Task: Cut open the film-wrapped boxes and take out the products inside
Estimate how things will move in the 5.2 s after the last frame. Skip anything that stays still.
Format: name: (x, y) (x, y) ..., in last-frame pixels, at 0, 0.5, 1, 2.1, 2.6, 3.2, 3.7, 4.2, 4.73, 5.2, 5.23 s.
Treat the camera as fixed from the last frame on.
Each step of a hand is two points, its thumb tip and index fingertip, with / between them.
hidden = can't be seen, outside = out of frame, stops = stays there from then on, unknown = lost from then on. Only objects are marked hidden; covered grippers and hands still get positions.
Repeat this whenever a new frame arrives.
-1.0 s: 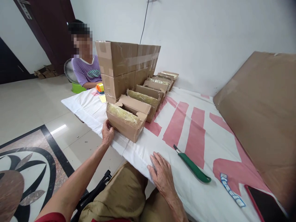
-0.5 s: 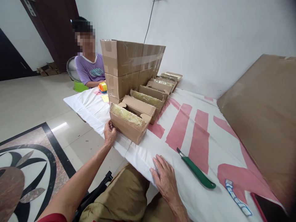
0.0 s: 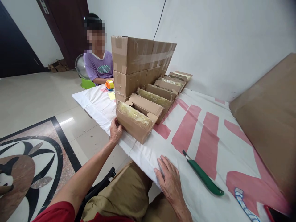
cardboard box with yellowish film-taped top: hidden hidden hidden hidden hidden (107, 98) (107, 98) (105, 101) (82, 100) (114, 151) (128, 158)
left hand: (120, 127)/(119, 116) (120, 126)/(117, 117) (121, 125)/(119, 117) (120, 127)/(117, 117) (121, 127)/(117, 116) (121, 126)/(118, 116) (102, 117)/(97, 108) (97, 90)/(90, 88) (77, 103)/(76, 105) unknown
right hand: (157, 168)/(156, 159) (155, 159)/(156, 151) (142, 139)/(150, 129) (138, 147)/(147, 133) (138, 147)/(145, 133) (149, 142)/(148, 135) (151, 143)/(148, 141) (111, 133)/(112, 121) (101, 132)/(105, 119) (133, 189)/(135, 166) (141, 196)/(144, 172)

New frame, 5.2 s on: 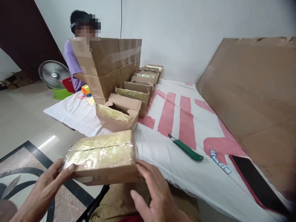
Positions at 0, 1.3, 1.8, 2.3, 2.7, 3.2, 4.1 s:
open cardboard box with yellowish taped flap: (118, 114) (124, 114) (129, 106) stops
cardboard box with yellowish film-taped top: (103, 158) (171, 149) (171, 150) (170, 150) (177, 149) (172, 148) (173, 150)
green utility knife: (186, 149) (186, 149) (186, 149) (186, 149) (186, 149) (186, 149) (202, 145)
left hand: (80, 165)/(82, 159) (128, 128)/(114, 120) (134, 117)/(122, 110) (135, 123)/(127, 118) (140, 134)/(145, 132) (132, 134)/(141, 133) (141, 138)/(138, 125)
right hand: (137, 188)/(135, 165) (180, 173)/(183, 167) unknown

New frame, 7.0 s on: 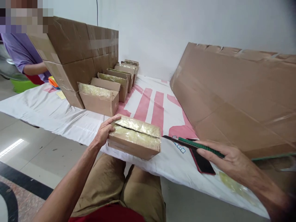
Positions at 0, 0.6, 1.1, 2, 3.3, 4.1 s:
green utility knife: (194, 146) (170, 143) (176, 144) (170, 156) stops
left hand: (113, 129)/(120, 118) (113, 129)/(120, 118) (114, 126)/(113, 113) (113, 138)/(109, 136) (110, 141)/(110, 135) (111, 134)/(111, 129)
right hand: (198, 146)/(191, 143) (171, 144)/(168, 141) (179, 148)/(176, 143) (160, 153)/(157, 153) (144, 126)/(141, 118) (143, 130)/(147, 132)

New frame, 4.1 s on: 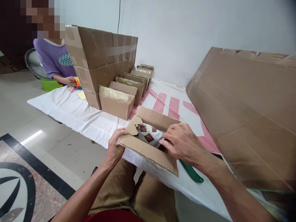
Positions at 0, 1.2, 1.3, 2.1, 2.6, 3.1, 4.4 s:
cardboard box with yellowish film-taped top: (150, 141) (153, 140) (153, 141) (145, 145) (133, 135) stops
white Super Meal pouch with brown squares: (150, 136) (150, 136) (150, 136) (160, 125) (193, 122) (165, 143) (99, 96)
left hand: (127, 138)/(127, 134) (132, 134)/(134, 129) (132, 135)/(134, 127) (131, 139)/(132, 128) (167, 151)/(183, 133) (127, 140)/(143, 124) (88, 130)/(83, 117)
right hand: (161, 139)/(164, 141) (187, 150)/(184, 153) (184, 144)/(181, 147) (172, 120)/(171, 123) (214, 119)/(213, 120) (245, 147)/(204, 114) (165, 165)/(162, 126)

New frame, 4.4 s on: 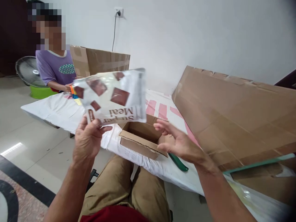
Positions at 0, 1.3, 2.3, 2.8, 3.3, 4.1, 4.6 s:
cardboard box with yellowish film-taped top: (144, 138) (151, 113) stops
white Super Meal pouch with brown squares: (111, 97) (118, 129) (176, 82) (127, 120) (110, 112) (108, 114) (108, 114)
left hand: (103, 120)/(97, 113) (108, 136)/(106, 133) (146, 91)/(143, 86) (113, 123)/(112, 121) (101, 116)/(101, 114) (106, 132)/(109, 129) (106, 135)/(109, 133)
right hand: (155, 145)/(153, 121) (153, 123)/(153, 115) (185, 102)/(187, 97) (135, 131)/(138, 128) (117, 120)/(118, 120) (125, 138)/(119, 137) (123, 136)/(118, 136)

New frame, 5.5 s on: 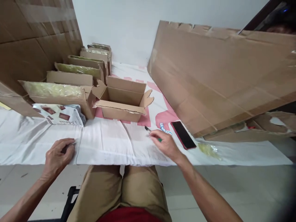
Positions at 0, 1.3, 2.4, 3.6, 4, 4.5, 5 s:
cardboard box with yellowish film-taped top: (122, 101) (122, 101) (78, 134) (51, 127) (51, 126) (62, 119) (65, 107)
left hand: (71, 146)/(74, 144) (95, 131)/(95, 124) (22, 158)/(27, 144) (59, 151)/(28, 144) (67, 144)/(33, 137) unknown
right hand: (151, 136)/(148, 137) (154, 124)/(155, 117) (107, 149)/(114, 126) (91, 145)/(90, 132) (91, 146)/(89, 131) (91, 146)/(91, 130) (91, 146)/(93, 130)

